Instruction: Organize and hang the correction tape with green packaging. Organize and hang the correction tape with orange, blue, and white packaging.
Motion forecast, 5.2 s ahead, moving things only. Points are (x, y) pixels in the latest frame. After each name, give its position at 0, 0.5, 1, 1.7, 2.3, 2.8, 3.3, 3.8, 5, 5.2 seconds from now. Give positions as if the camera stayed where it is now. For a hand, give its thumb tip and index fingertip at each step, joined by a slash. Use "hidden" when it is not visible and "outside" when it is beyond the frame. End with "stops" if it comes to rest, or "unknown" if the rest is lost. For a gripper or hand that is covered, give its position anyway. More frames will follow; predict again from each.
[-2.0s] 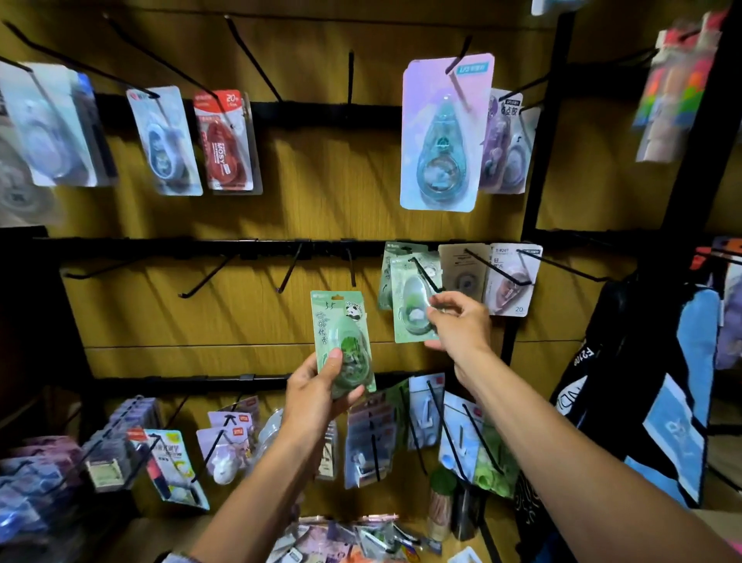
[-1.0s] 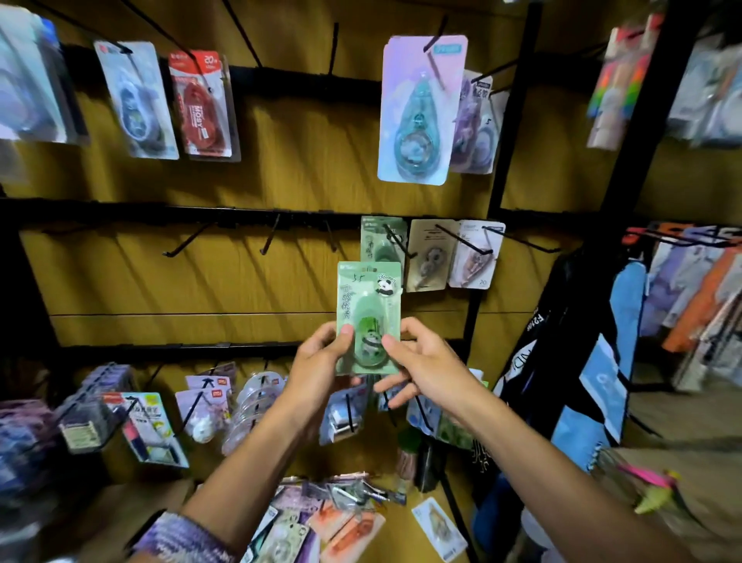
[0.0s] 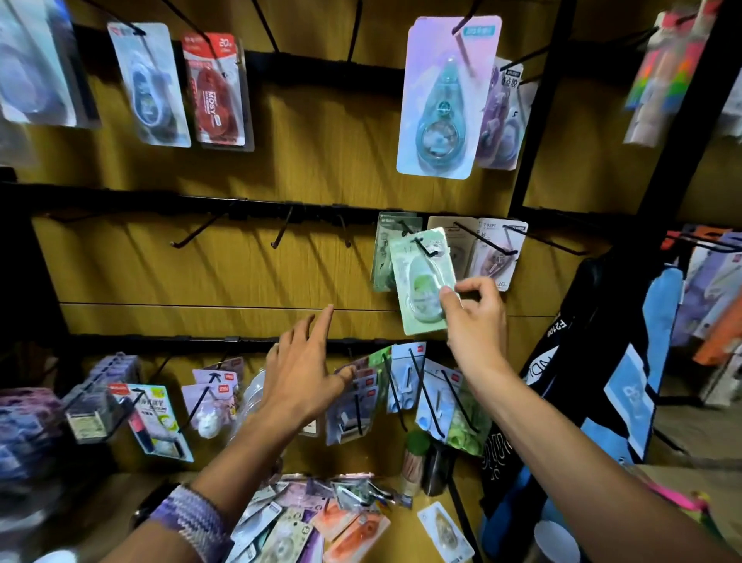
green correction tape pack: (423, 281) (400, 250) (393, 256) stops
blue and white '30' correction tape pack: hidden hidden hidden (352, 494) (352, 494) (352, 496) (360, 490) outside (334, 552) (341, 550)
orange correction tape pack: hidden hidden hidden (351, 476) (351, 476) (354, 479) (355, 477) (312, 553) (312, 519) (317, 515)
left hand: (356, 362)/(325, 295) (332, 347)/(308, 292) (328, 390)/(303, 331) outside/(280, 518) (310, 552)/(295, 510) outside/(285, 532) (309, 550)/(300, 537) (305, 540)/(313, 549) (330, 551)/(324, 535) (334, 553)/(332, 525)
right hand: (444, 286)/(450, 290) (411, 260)/(410, 262) (420, 381)/(446, 369) outside/(393, 539) (348, 522)/(359, 465) (365, 514)/(365, 484) (385, 507)/(374, 494) (351, 558)/(331, 538) outside/(356, 550) outside/(423, 534)

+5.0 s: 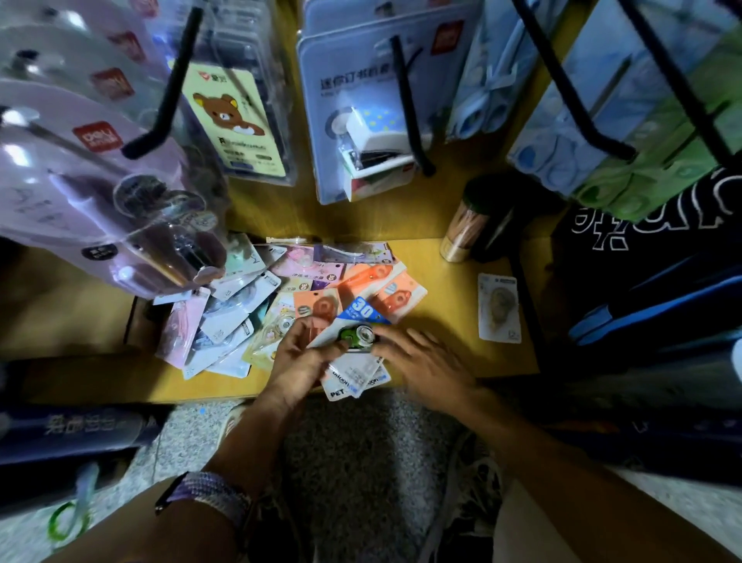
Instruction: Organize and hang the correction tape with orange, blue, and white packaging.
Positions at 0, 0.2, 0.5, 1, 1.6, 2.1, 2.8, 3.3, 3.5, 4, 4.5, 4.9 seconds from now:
white pack with yellow correction tape: (500, 308) (497, 301) (471, 320) (449, 356) (494, 409) hidden hidden hidden hidden hidden hidden hidden
blue and white '30' correction tape pack: (354, 340) (364, 342) (365, 348) (363, 355) outside hidden hidden hidden hidden hidden hidden hidden
blue and white '30' correction tape pack: (369, 377) (380, 374) (379, 380) (373, 391) outside hidden hidden hidden hidden hidden hidden hidden
orange correction tape pack: (318, 308) (324, 301) (328, 304) (323, 307) (334, 390) hidden hidden hidden hidden hidden hidden hidden
left hand: (348, 346)/(336, 329) (354, 348)/(348, 315) (356, 349)/(349, 317) (351, 358)/(347, 326) outside/(397, 483) unknown
right hand: (411, 373)/(385, 336) (468, 345)/(472, 309) (462, 355)/(470, 330) (433, 362)/(450, 346) (511, 492)/(517, 462) unknown

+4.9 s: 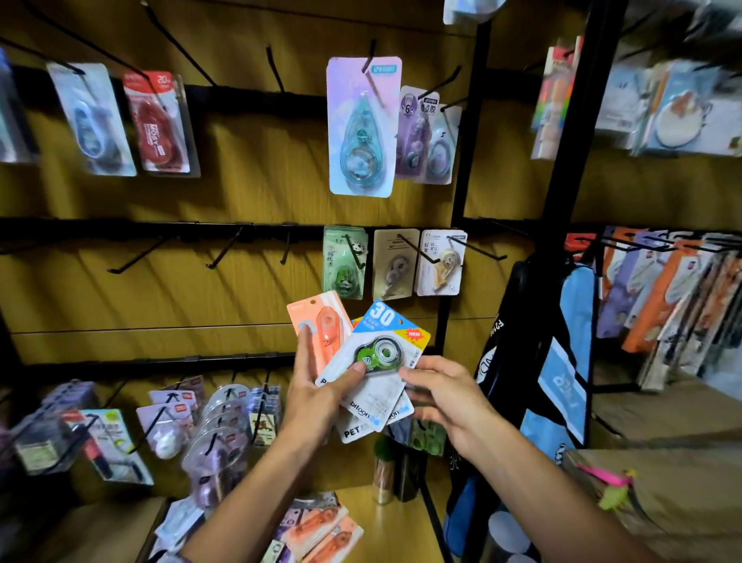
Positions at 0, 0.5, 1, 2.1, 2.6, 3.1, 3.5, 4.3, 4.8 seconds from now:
blue and white '30' correction tape pack: (374, 362) (371, 367) (264, 346) (247, 288) (256, 263) (202, 276) stops
blue and white '30' correction tape pack: (383, 416) (361, 443) (266, 434) (230, 403) (204, 385) (247, 402) (284, 363) (253, 360) (269, 319)
orange correction tape pack: (322, 329) (326, 355) (245, 369) (213, 365) (197, 360) (205, 375) (220, 373) (225, 384) (204, 367)
left hand: (367, 367)/(319, 319) (353, 381)/(332, 341) (262, 384)/(237, 345) (226, 376)/(203, 341) (211, 373)/(188, 337) (221, 387)/(198, 377) (210, 408)/(192, 387) (238, 425)/(237, 389) (202, 420)/(195, 397)
right hand: (397, 375)/(400, 370) (380, 371)/(391, 347) (325, 359)/(321, 351) (309, 321)/(303, 288) (298, 304)/(303, 287) (279, 402)/(279, 385) (318, 375)/(315, 362) (288, 373)/(282, 370) (312, 329)/(311, 336)

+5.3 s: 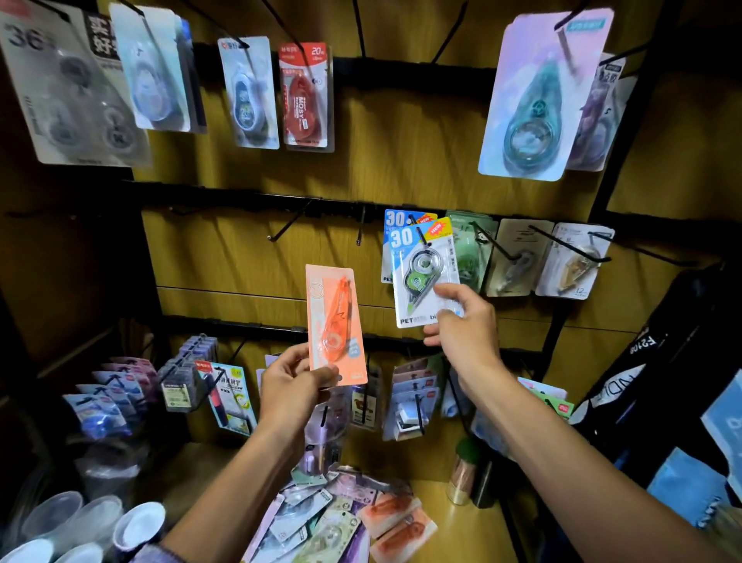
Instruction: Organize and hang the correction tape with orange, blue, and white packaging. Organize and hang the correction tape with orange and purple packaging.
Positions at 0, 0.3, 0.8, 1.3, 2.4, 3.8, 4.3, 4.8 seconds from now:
blue and white '30' correction tape pack: (424, 272) (408, 249) (410, 251) (410, 251) (410, 251) (410, 251) hidden hidden
orange correction tape pack: (336, 325) (333, 318) (350, 352) (368, 361) (377, 289) (360, 264) hidden hidden
left hand: (334, 372)/(330, 351) (318, 359)/(321, 337) (307, 351)/(309, 339) (316, 345)/(316, 351) (320, 368)/(290, 332) (362, 548)/(332, 521) outside/(337, 545) outside/(336, 535)
right hand: (441, 311)/(434, 281) (409, 279)/(409, 254) (383, 349)/(380, 325) (392, 381)/(390, 387) (395, 311)/(382, 298) outside/(431, 537) outside/(390, 538) outside/(382, 536)

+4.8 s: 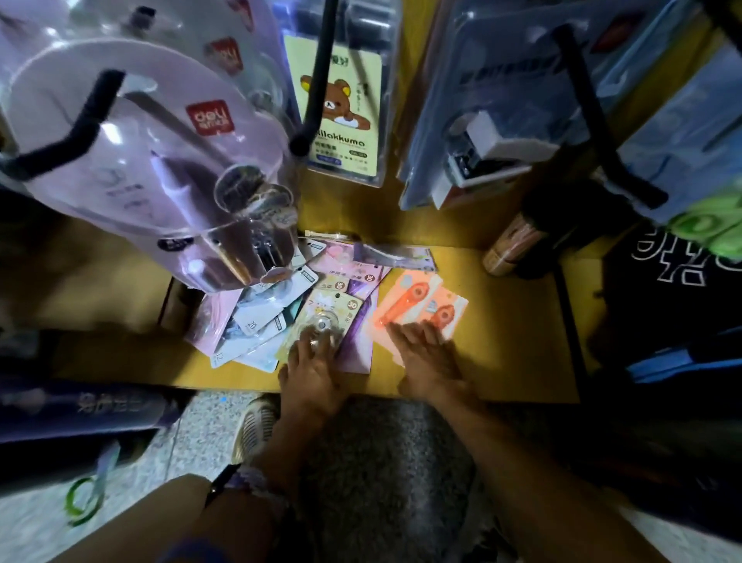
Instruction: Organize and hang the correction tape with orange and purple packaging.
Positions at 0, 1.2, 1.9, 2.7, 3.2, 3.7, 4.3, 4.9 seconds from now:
orange correction tape pack: (405, 303) (413, 355) (431, 353) (443, 339) (479, 361) (487, 362) (473, 369) (501, 398)
orange correction tape pack: (438, 318) (448, 349) (460, 369) (472, 353) (499, 368) (508, 371) (498, 371) (480, 460)
purple correction tape pack: (357, 338) (364, 330) (382, 348) (401, 370) (411, 371) (420, 327) (390, 321) (406, 360)
purple correction tape pack: hidden (352, 298) (392, 334) (387, 329) (389, 331) (384, 306) (370, 302) (383, 351)
left hand: (350, 381)/(327, 326) (360, 382)/(347, 337) (413, 407)/(398, 352) (383, 394)/(384, 367) (380, 398)/(380, 368) (386, 361)/(388, 335) (393, 344)/(358, 317) (424, 409)/(408, 391)
right hand: (403, 380)/(392, 323) (414, 400)/(443, 347) (416, 394)/(466, 364) (423, 363)/(481, 361) (455, 377)/(470, 379) (464, 378)/(477, 377) (450, 392)/(466, 388) (474, 430)/(468, 401)

